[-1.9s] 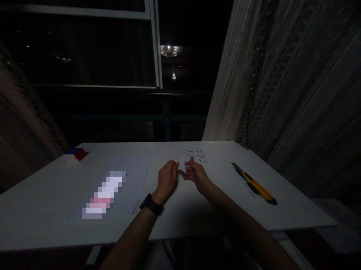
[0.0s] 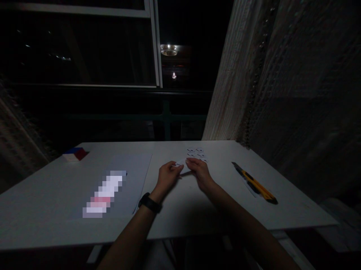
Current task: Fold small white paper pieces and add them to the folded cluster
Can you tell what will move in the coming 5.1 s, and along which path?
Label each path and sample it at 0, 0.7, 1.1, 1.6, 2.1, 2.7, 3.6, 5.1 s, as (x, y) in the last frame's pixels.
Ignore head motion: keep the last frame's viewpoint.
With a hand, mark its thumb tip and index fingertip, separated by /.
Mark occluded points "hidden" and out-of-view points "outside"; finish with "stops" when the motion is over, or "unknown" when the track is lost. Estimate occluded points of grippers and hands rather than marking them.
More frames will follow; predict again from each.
small white folded paper: (184, 167) (181, 165) (180, 166) (180, 167) (181, 174) stops
left hand: (184, 166)/(181, 169) (180, 163)/(179, 164) (179, 163)/(178, 160) (179, 163)/(178, 159) (182, 166)/(182, 165) stops
right hand: (186, 164)/(187, 160) (182, 169)/(184, 160) (183, 170)/(181, 161) (185, 169)/(182, 162) (186, 174)/(183, 171) (186, 172)/(183, 170) (187, 171)/(185, 171) (185, 175)/(184, 171)

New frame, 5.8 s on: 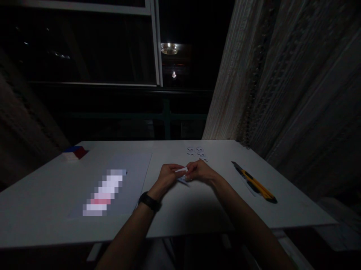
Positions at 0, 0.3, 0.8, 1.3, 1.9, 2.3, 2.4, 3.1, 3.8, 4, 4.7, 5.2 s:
left hand: (188, 173)/(185, 169) (187, 171)/(184, 167) (185, 170)/(182, 165) (186, 169)/(183, 163) (185, 169)/(183, 163) (185, 169)/(182, 162) (185, 169)/(182, 162) (185, 170)/(181, 164) (183, 166)/(183, 164) (183, 168)/(184, 168) (183, 169)/(183, 172) (184, 171)/(186, 173)
right hand: (187, 180)/(188, 176) (187, 178)/(189, 173) (186, 174)/(187, 170) (184, 166)/(185, 168) (183, 164)/(186, 167) (184, 163)/(187, 165) (184, 163)/(187, 165) (182, 165)/(186, 164) (183, 170)/(187, 165) (183, 172)/(186, 167) (182, 178)/(183, 168) (183, 179)/(184, 168)

